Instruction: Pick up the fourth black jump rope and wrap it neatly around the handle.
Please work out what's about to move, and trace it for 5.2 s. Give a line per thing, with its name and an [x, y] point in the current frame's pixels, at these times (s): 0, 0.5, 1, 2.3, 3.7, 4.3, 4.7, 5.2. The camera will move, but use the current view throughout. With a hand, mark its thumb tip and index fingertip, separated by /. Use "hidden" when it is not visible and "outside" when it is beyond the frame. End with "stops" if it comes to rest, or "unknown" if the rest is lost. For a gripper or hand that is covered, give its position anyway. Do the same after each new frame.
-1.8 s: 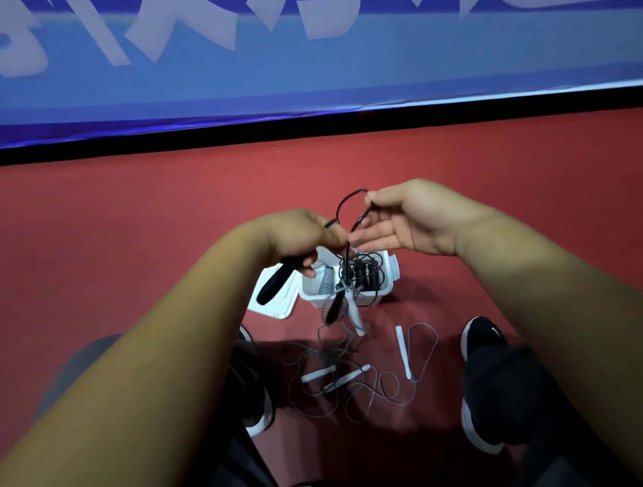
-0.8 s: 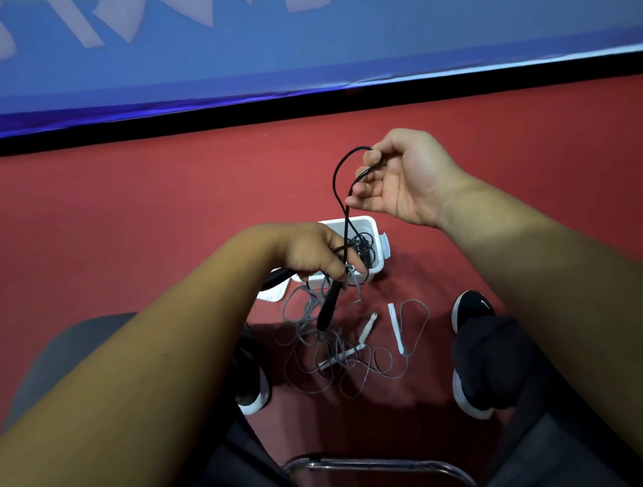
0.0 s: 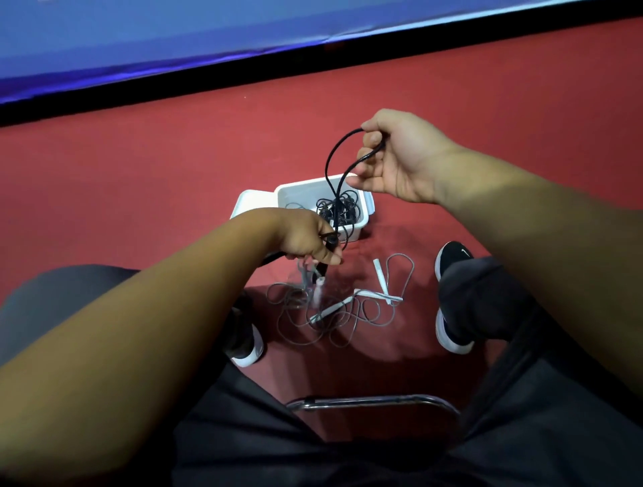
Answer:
black jump rope: [330, 236] [321, 205] [322, 157] [325, 125] [332, 82] [334, 88] [334, 89] [349, 61]
gray jump rope with white handles: [306, 291] [296, 311] stops
left hand: [338, 266]/[338, 259] [350, 184]/[335, 185] [342, 129]/[333, 125] [286, 99]/[302, 95] [311, 43]/[314, 56] [313, 43]/[315, 54] [311, 42]/[315, 53] [289, 68]/[300, 75]
right hand: [362, 129]/[378, 140] [370, 160]/[351, 159] [310, 171]/[310, 178] [319, 159]/[331, 146] [300, 118]/[313, 112] [309, 125]/[314, 114] [312, 117]/[314, 117] [323, 81]/[322, 91]

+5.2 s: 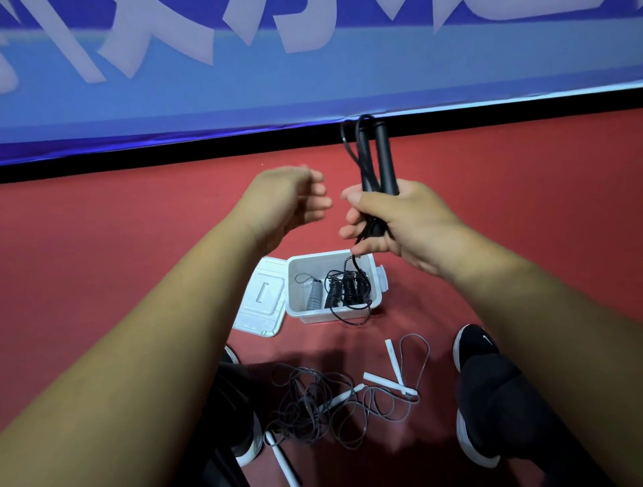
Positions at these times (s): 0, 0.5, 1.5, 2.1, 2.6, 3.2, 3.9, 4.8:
black jump rope: [376, 179] [412, 155] [359, 265] [379, 208] [366, 199] [357, 203] [358, 208] [382, 192]
left hand: [314, 176]/[325, 182] [350, 240]/[356, 244] [342, 236]/[351, 226] [343, 228]/[346, 218] [356, 181]/[360, 211] [357, 176]/[337, 197] [360, 188]/[338, 200] [365, 201]/[368, 221]
right hand: [350, 197]/[347, 201] [384, 167]/[371, 165] [375, 301]/[366, 291] [378, 238]/[377, 227] [360, 233]/[358, 214] [337, 236]/[343, 226] [346, 240]/[346, 237] [372, 223]/[368, 219]

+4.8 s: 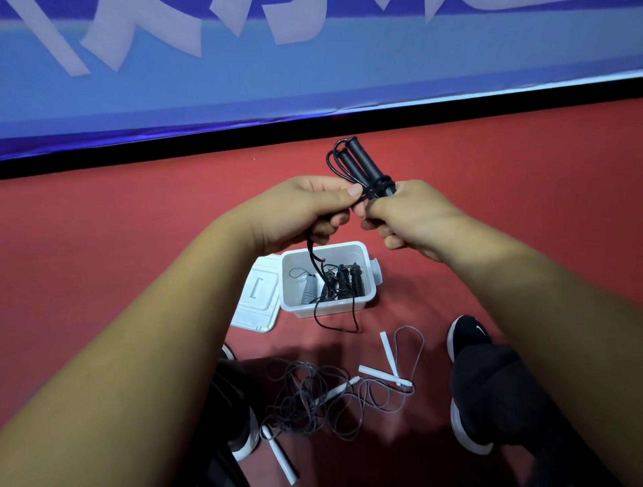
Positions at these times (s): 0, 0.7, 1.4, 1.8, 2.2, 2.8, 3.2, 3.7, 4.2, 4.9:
black jump rope: [374, 183] [367, 185] [360, 195] [350, 219] [344, 272] [354, 234] [351, 254] [363, 208] [358, 189] [365, 186]
left hand: [356, 192]/[359, 212] [348, 206]/[343, 230] [330, 239]/[335, 253] [327, 227]/[332, 233] [351, 229]/[348, 217] [328, 221]/[362, 221] [308, 262]/[310, 253] [338, 221]/[321, 218] [336, 214]/[332, 226] [334, 165]/[335, 200]
right hand: [364, 214]/[360, 210] [355, 168]/[361, 199] [353, 195]/[355, 201] [361, 248]/[354, 250] [355, 295]/[354, 302] [358, 257]/[354, 252] [362, 283]/[364, 277] [360, 231]/[362, 231] [356, 161]/[339, 208] [361, 179]/[357, 191]

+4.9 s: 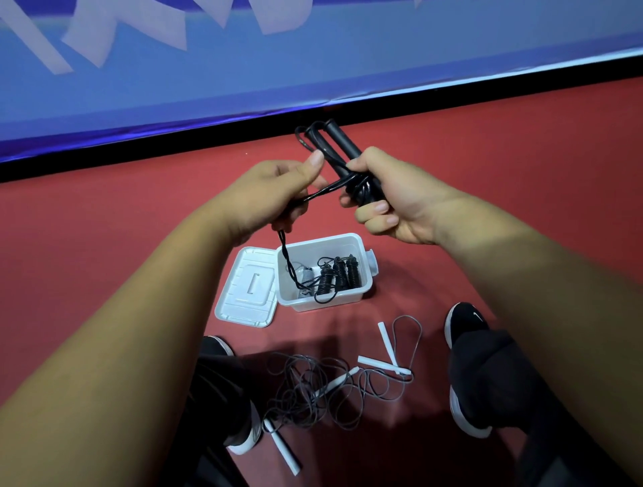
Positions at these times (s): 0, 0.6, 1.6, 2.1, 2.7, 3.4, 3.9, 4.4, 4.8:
black jump rope: [354, 175] [338, 201] [337, 190] [331, 194] [362, 167] [339, 172] [326, 261] [335, 215] [343, 191]
left hand: [321, 155]/[324, 191] [318, 143]/[325, 166] [319, 133]/[317, 160] [311, 131]/[306, 171] [321, 178]/[322, 213] [313, 220]/[324, 231] [328, 218]/[334, 221] [316, 216]/[336, 203] [308, 216]/[308, 224]
right hand: [349, 168]/[347, 181] [328, 194]/[332, 222] [337, 171]/[329, 207] [322, 190]/[326, 200] [353, 149]/[352, 172] [330, 187]/[342, 190] [338, 286]/[327, 278] [345, 235]/[346, 236] [336, 209]/[342, 205]

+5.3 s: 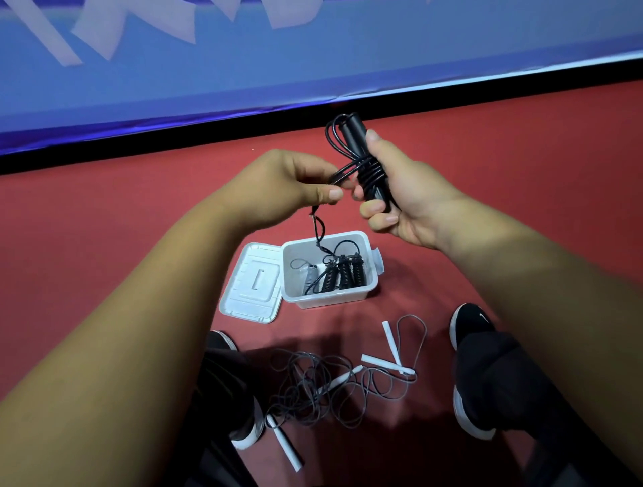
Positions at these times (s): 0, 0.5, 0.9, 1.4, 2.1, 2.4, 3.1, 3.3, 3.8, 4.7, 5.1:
black jump rope: [366, 166] [358, 170] [383, 160] [353, 193] [346, 217] [358, 199] [358, 184] [363, 180] [364, 169] [371, 165] [355, 188]
left hand: [338, 199]/[345, 188] [324, 191]/[316, 209] [325, 174]/[338, 189] [323, 205]/[327, 206] [326, 206]/[344, 191] [322, 228]/[330, 217] [345, 203]/[331, 210] [332, 203]/[348, 192] [315, 171]/[312, 189] [313, 192]/[326, 198] [317, 215]/[321, 219]
right hand: [367, 134]/[357, 176] [350, 155]/[349, 173] [375, 137]/[375, 163] [343, 184]/[344, 208] [344, 235]/[353, 238] [352, 214]/[360, 212] [356, 151]/[353, 193] [359, 152]/[351, 192] [360, 145]/[352, 179] [367, 139]/[356, 166] [341, 168]/[343, 191]

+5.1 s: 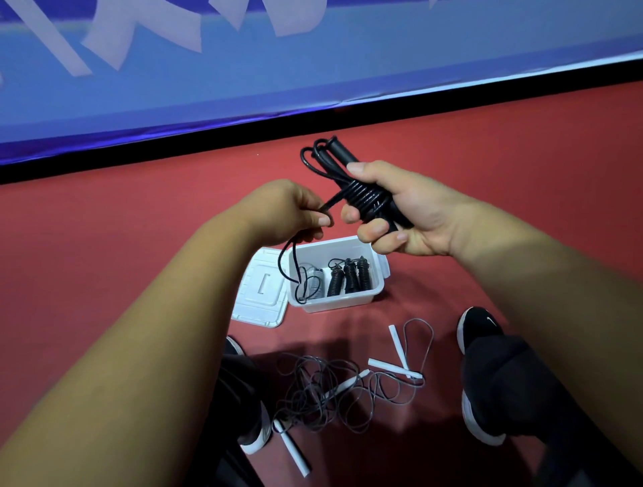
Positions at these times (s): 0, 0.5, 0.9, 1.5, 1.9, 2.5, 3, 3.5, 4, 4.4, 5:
black jump rope: [362, 193] [356, 261] [359, 225] [356, 204] [369, 190] [363, 187] [357, 209] [343, 263] [338, 250] [337, 241] [348, 246]
left hand: [324, 220]/[328, 224] [335, 209]/[335, 202] [326, 202]/[344, 192] [321, 214]/[324, 218] [345, 190]/[330, 200] [325, 210]/[334, 207] [324, 204]/[321, 215] [328, 216]/[335, 209] [324, 216]/[331, 212] [317, 228]/[326, 234] [322, 226]/[333, 226]
right hand: [348, 173]/[350, 197] [335, 255]/[333, 269] [342, 227]/[349, 235] [351, 167]/[346, 205] [369, 149]/[356, 193] [356, 155]/[352, 189] [344, 182]/[334, 225] [326, 258]/[329, 266] [325, 269]/[330, 265] [326, 261]/[332, 259] [325, 248]/[329, 252]

